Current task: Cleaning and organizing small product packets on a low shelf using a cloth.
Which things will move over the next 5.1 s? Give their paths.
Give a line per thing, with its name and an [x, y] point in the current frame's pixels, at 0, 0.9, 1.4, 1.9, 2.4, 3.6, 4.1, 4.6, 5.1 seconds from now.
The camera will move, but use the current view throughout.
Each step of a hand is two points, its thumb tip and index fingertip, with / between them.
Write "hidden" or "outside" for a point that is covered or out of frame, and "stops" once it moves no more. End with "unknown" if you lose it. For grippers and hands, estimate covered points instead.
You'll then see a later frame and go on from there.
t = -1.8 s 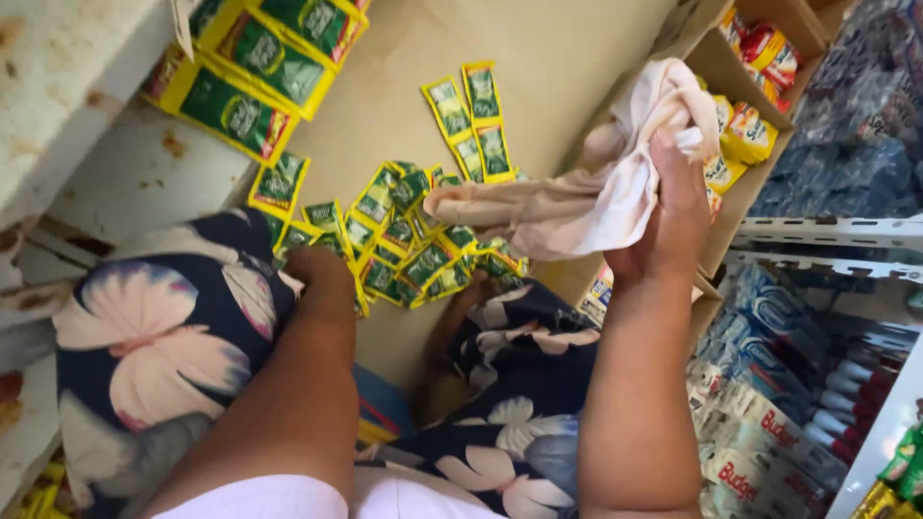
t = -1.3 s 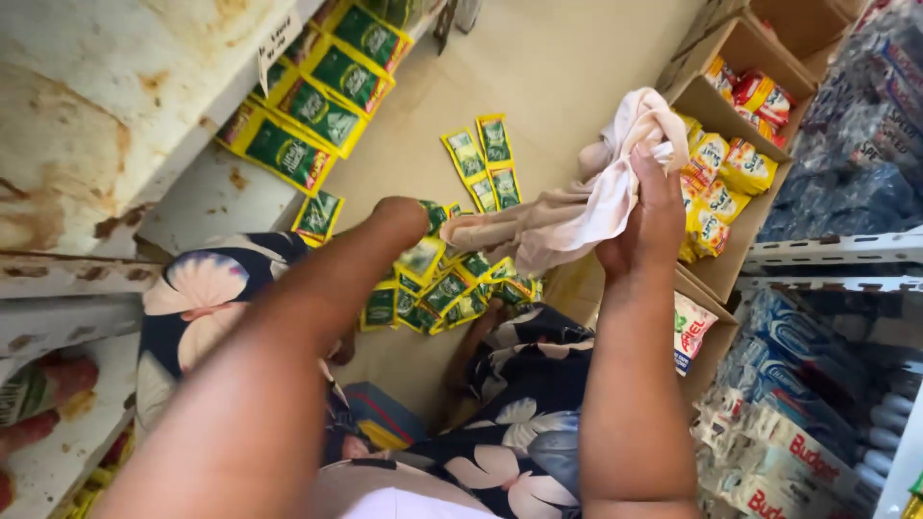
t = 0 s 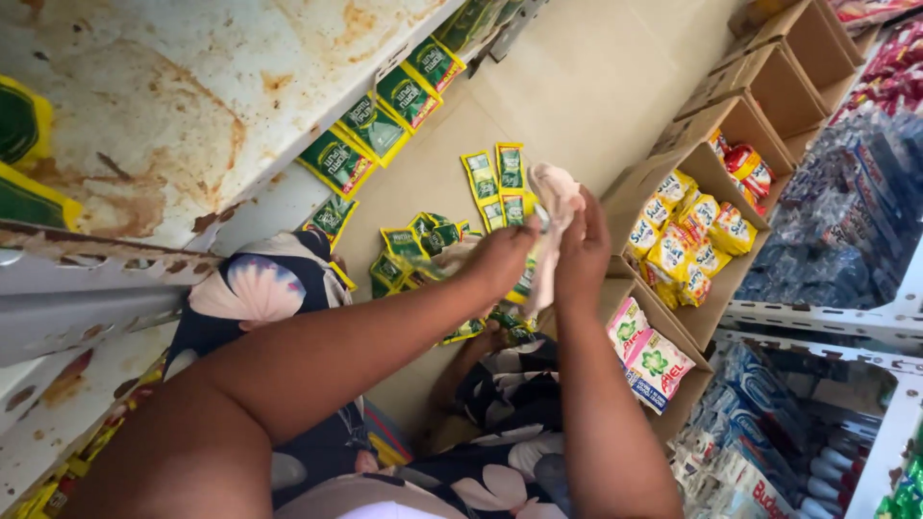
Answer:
pale pink cloth: [551, 231] [583, 246] [547, 258] [584, 260] [491, 256] [543, 260] [518, 258] [518, 261] [588, 263]
strip of green and yellow sachets: [528, 257] [512, 205] [555, 205] [559, 241] [527, 185] [538, 204] [527, 193] [529, 201] [629, 280]
left hand: [537, 225]/[540, 256] [483, 156]/[503, 174] [536, 168]/[535, 179] [548, 253]/[542, 233] [497, 153]/[507, 176] [556, 228]/[547, 260] [525, 190]/[520, 234] [520, 173]/[524, 205] [590, 215]/[563, 254]
right hand: [575, 212]/[574, 192] [633, 203]/[612, 197] [584, 222]/[581, 217] [621, 227]/[607, 221] [499, 259]/[505, 241] [574, 244]/[565, 235] [541, 244]/[541, 227] [535, 242]/[538, 238] [624, 240]/[614, 223]

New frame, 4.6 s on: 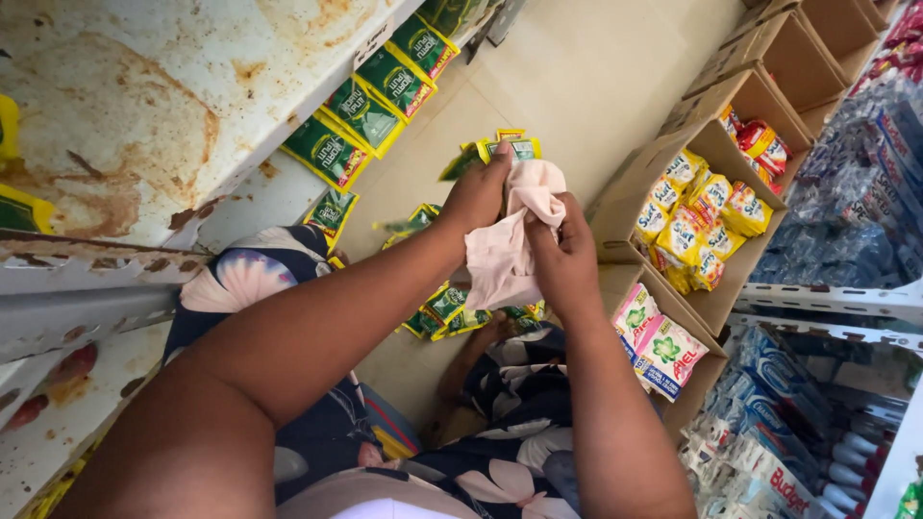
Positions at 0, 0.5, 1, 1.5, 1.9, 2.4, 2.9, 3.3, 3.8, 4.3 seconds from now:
pale pink cloth: [512, 238] [585, 235] [546, 218] [544, 228] [544, 219] [550, 203] [536, 204] [528, 218] stops
strip of green and yellow sachets: [490, 154] [553, 216] [484, 195] [485, 193] [504, 211] [483, 186] [471, 213] [472, 202] [469, 192] [470, 202]
left hand: [511, 147]/[519, 182] [580, 182]/[560, 229] [574, 177]/[566, 232] [566, 202]/[556, 247] [565, 219]/[535, 266] [562, 225]/[534, 251] [558, 205]/[543, 256] [562, 175]/[544, 232] [556, 195]/[531, 240] [555, 195]/[527, 236]
right hand: [529, 217]/[532, 213] [621, 209]/[610, 192] [582, 199]/[574, 184] [559, 226]/[564, 202] [558, 201]/[558, 196] [550, 212]/[559, 190] [541, 205]/[547, 195] [528, 211]/[532, 207] [536, 210]/[539, 206] [535, 214]/[538, 206]

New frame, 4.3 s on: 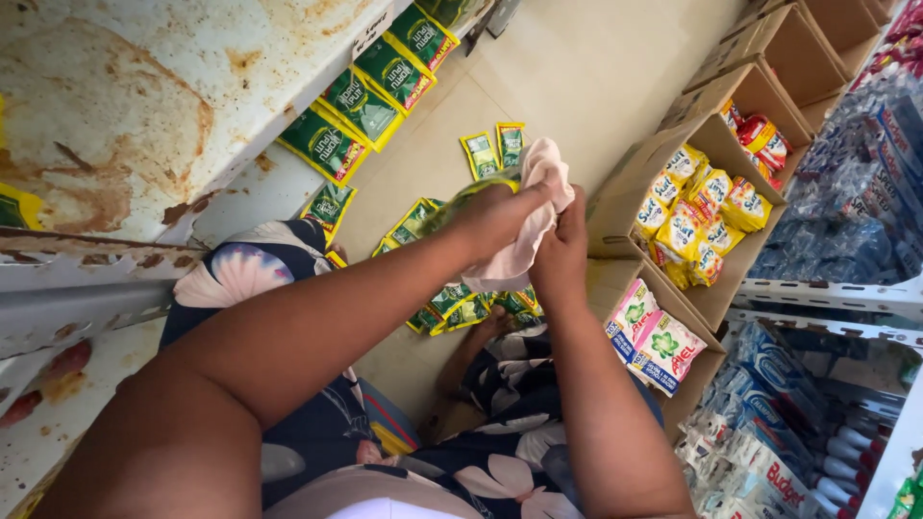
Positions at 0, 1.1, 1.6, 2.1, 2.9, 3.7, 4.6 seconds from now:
pale pink cloth: [534, 216] [575, 219] [561, 199] [501, 246] [539, 227] [577, 208] [541, 220]
strip of green and yellow sachets: [473, 196] [503, 214] [489, 179] [520, 151] [526, 160] [532, 165] [500, 165]
left hand: [562, 190]/[531, 231] [552, 239]/[538, 258] [544, 220]/[547, 249] [530, 141]/[548, 201] [529, 166]/[552, 211] [550, 194]/[554, 184] [526, 194]/[533, 210]
right hand: [540, 208]/[543, 201] [568, 213]/[580, 178] [574, 207]/[590, 186] [512, 226]/[553, 204] [539, 215]/[580, 186] [610, 196]/[617, 179] [548, 225]/[587, 212]

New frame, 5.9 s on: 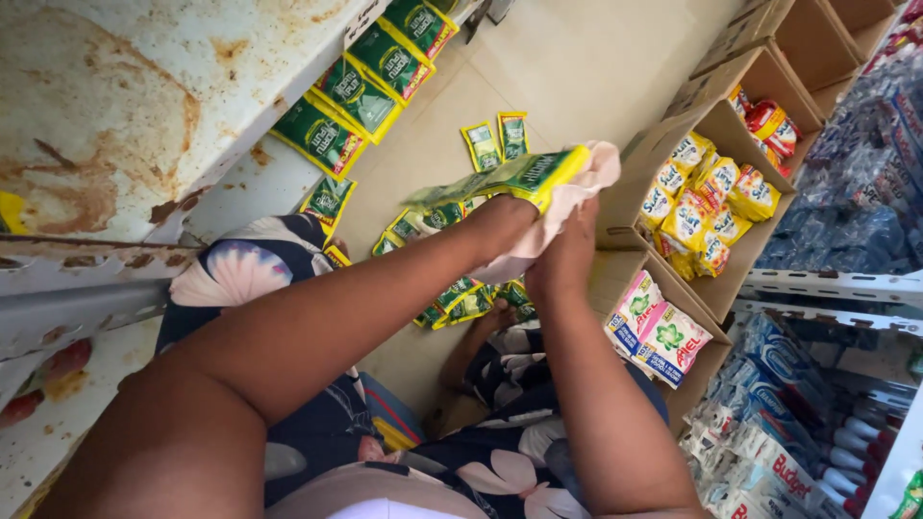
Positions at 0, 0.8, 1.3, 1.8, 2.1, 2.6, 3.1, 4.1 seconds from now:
pale pink cloth: [560, 209] [549, 211] [531, 213] [515, 229] [548, 208] [530, 211] [539, 212] [530, 211]
strip of green and yellow sachets: [519, 177] [507, 167] [517, 161] [509, 153] [515, 177] [507, 155] [501, 154] [491, 146]
left hand: [544, 230]/[525, 235] [534, 218]/[528, 221] [531, 196]/[532, 198] [530, 200]/[546, 205] [520, 207]/[527, 230] [505, 204]/[503, 199] [522, 201]/[523, 202] [531, 150]/[547, 131]
right hand: [576, 194]/[586, 174] [566, 183]/[579, 168] [549, 190]/[574, 183] [529, 213]/[571, 207] [566, 186]/[589, 172] [550, 203]/[563, 179] [552, 200]/[576, 174] [544, 202]/[569, 179]

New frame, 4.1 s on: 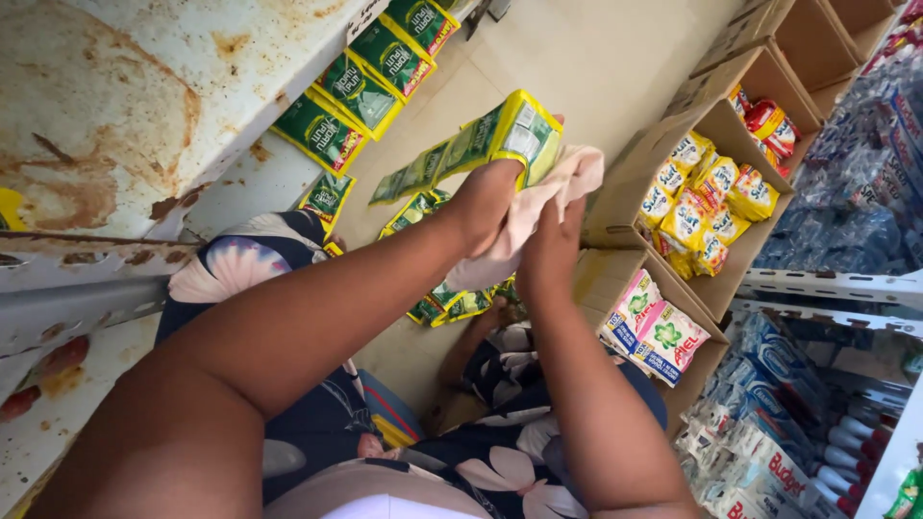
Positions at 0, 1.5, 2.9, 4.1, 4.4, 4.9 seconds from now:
pale pink cloth: [537, 208] [519, 210] [499, 226] [504, 222] [501, 223] [498, 236]
strip of green and yellow sachets: [498, 141] [509, 122] [509, 122] [512, 119] [505, 119] [506, 136]
left hand: [538, 145]/[555, 126] [531, 123]/[551, 112] [526, 129]/[544, 143] [513, 160]/[540, 139] [507, 148]/[534, 143] [509, 161]/[528, 169]
right hand: [551, 199]/[576, 176] [543, 191]/[543, 187] [529, 197]/[503, 201] [518, 186]/[519, 179] [522, 189]/[524, 180] [513, 198]/[514, 193]

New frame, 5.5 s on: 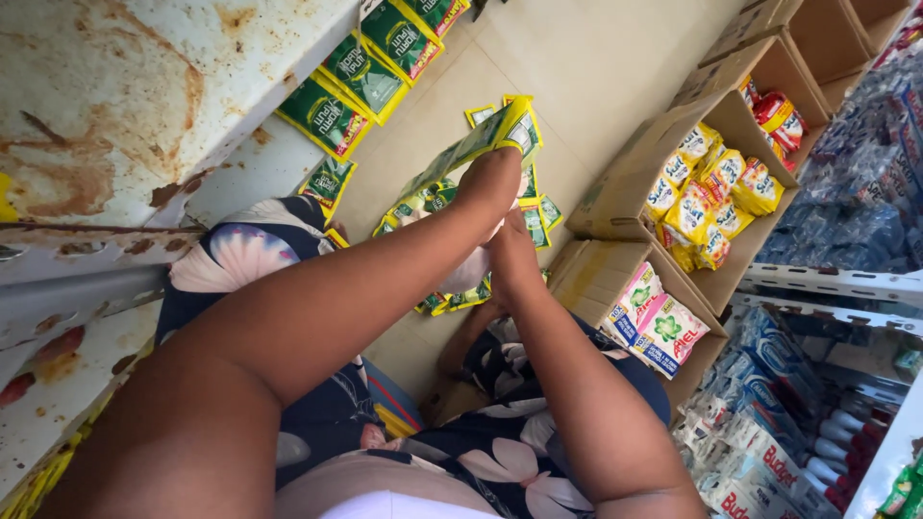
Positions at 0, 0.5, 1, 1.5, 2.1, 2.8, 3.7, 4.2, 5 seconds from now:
pale pink cloth: [473, 262] [517, 212] [557, 209] [579, 202] [562, 207] [549, 208] [586, 226] [604, 246] [590, 214]
strip of green and yellow sachets: [498, 133] [522, 127] [526, 158] [529, 167] [533, 149] [533, 143] [553, 184] [567, 209] [554, 153]
left hand: [510, 186]/[507, 181] [523, 156]/[552, 173] [535, 201]/[537, 209] [549, 239]/[537, 230] [546, 187]/[548, 202] [540, 176]/[547, 192] [531, 185]/[518, 181] [533, 197]/[618, 164] [573, 210]/[552, 205]
right hand: [492, 198]/[492, 192] [518, 214]/[543, 184] [596, 161]/[574, 171] [612, 170]/[602, 163] [603, 154]/[590, 155] [566, 179]/[566, 173] [611, 180]/[613, 160] [624, 201]/[611, 188] [640, 173]/[606, 142]

